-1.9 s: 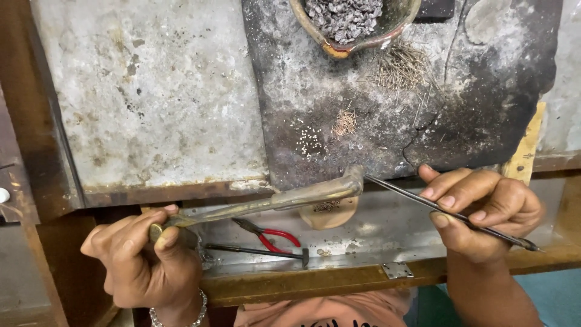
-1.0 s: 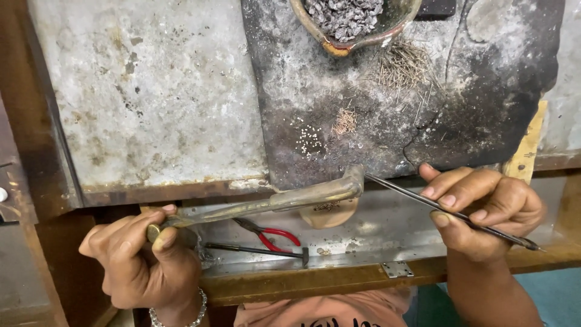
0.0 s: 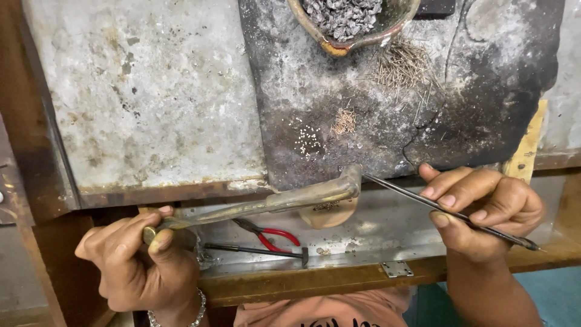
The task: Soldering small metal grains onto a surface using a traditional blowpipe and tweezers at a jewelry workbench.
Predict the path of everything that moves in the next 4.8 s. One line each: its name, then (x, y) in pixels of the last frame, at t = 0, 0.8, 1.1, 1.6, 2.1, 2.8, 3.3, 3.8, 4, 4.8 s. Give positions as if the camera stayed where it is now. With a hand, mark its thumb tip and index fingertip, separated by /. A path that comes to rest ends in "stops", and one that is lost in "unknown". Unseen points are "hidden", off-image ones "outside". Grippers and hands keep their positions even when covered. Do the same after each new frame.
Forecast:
brass blowpipe torch: (259, 206) (243, 205) (243, 205) (239, 203) (234, 200) (230, 199) (234, 198) (234, 194) (242, 197) (253, 199)
long steel tweezers: (452, 213) (450, 211) (450, 212) (460, 209) (495, 204) (539, 66) (533, 74) (531, 70) (511, 173) (450, 205)
left hand: (161, 235)/(154, 222) (145, 232)/(142, 225) (143, 233)/(141, 226) (142, 238)/(137, 224) (136, 240)/(131, 229) (130, 240)/(126, 231) (135, 238)/(133, 230) (133, 236)/(131, 228) (149, 241)/(140, 229) (161, 229)/(154, 222)
right hand: (440, 218)/(474, 221) (443, 219)/(478, 221) (443, 217)/(477, 220) (446, 215)/(485, 212) (471, 198)/(524, 219) (496, 97)/(548, 55) (493, 108)/(546, 107) (524, 90)/(553, 80) (521, 196)/(574, 177) (441, 209)/(474, 219)

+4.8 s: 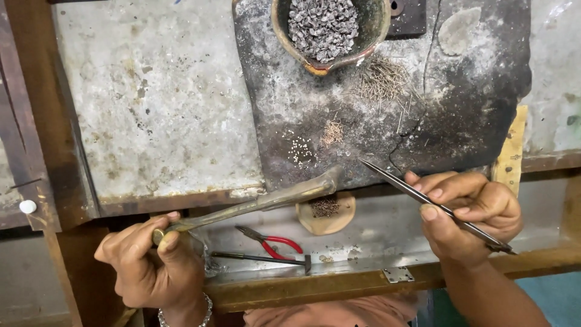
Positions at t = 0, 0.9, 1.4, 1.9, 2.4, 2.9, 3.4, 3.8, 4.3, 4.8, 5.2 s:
brass blowpipe torch: (252, 205) (255, 209) (253, 213) (256, 212) (254, 211) (257, 212) (257, 214) (254, 212) (243, 208) (226, 202) (217, 196)
long steel tweezers: (437, 207) (435, 202) (434, 202) (433, 204) (433, 203) (433, 204) (433, 204) (433, 203) (433, 203) (431, 233) (447, 243)
left hand: (169, 232)/(163, 227) (168, 231)/(165, 225) (164, 236)/(161, 227) (170, 235)/(166, 228) (166, 233)/(163, 228) (171, 232)/(167, 227) (172, 234)/(166, 227) (167, 231)/(164, 226) (159, 235)/(154, 227) (141, 245)/(140, 235) (130, 265)/(130, 243)
right hand: (429, 211)/(460, 219) (426, 206)/(458, 210) (425, 206)/(457, 209) (424, 207)/(457, 210) (425, 206)/(458, 210) (424, 208)/(456, 212) (427, 206)/(458, 212) (427, 208)/(457, 210) (425, 206)/(458, 211) (409, 243)/(431, 231) (434, 251)/(469, 245)

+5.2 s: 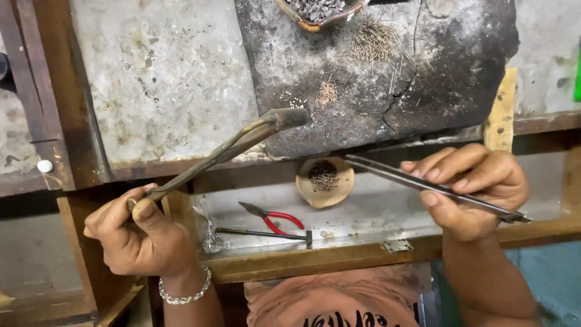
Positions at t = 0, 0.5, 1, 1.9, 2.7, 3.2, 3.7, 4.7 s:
brass blowpipe torch: (221, 153) (217, 160) (217, 166) stops
long steel tweezers: (438, 189) (473, 155) (466, 142) (462, 156) (475, 138) (474, 137) (468, 138) (483, 45)
right hand: (427, 199)/(460, 187) (467, 152)/(500, 156) (449, 140)/(487, 147) (449, 166)/(480, 170) (473, 134)/(495, 140) (469, 132)/(489, 137) (463, 137)/(489, 138) (444, 52)/(494, 34)

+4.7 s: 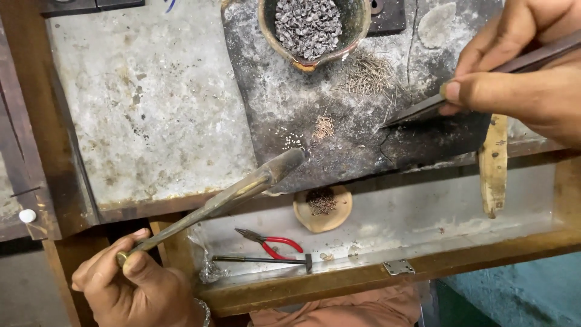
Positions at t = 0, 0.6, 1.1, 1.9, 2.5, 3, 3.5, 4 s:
brass blowpipe torch: (214, 203) (235, 207) (243, 211) (244, 222) stops
long steel tweezers: (483, 81) (445, 167) (434, 177) (425, 183) stops
left hand: (128, 258)/(129, 246) (145, 242)/(144, 237) (149, 235)/(152, 231) (147, 241)/(146, 233) (157, 241)/(152, 234) stops
right hand: (442, 85)/(494, 71) (434, 174)/(454, 167) (421, 181)/(443, 174) (418, 187)/(439, 182) stops

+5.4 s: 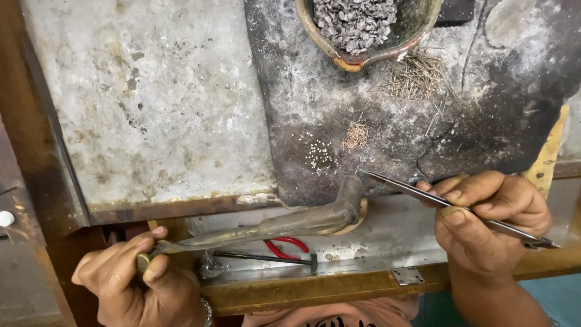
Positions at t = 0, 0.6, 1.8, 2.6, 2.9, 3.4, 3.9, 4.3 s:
brass blowpipe torch: (254, 233) (250, 231) (206, 195) (189, 196) (158, 194) (171, 196) (195, 199) (266, 190)
long steel tweezers: (459, 209) (459, 208) (478, 249) (466, 237) (468, 250) (454, 230) (446, 225) (450, 229)
left hand: (156, 258)/(149, 245) (154, 259)/(146, 244) (114, 271)/(116, 248) (96, 288)/(105, 259) (78, 303)/(91, 267) (85, 299)/(91, 266) (69, 318)/(54, 283) (154, 232)/(151, 219)
right hand: (452, 214)/(481, 211) (452, 213)/(478, 209) (457, 253)/(495, 252) (437, 227)/(469, 242) (444, 245)/(468, 250) (434, 230)/(465, 231) (426, 228)/(459, 235) (436, 235)/(468, 243)

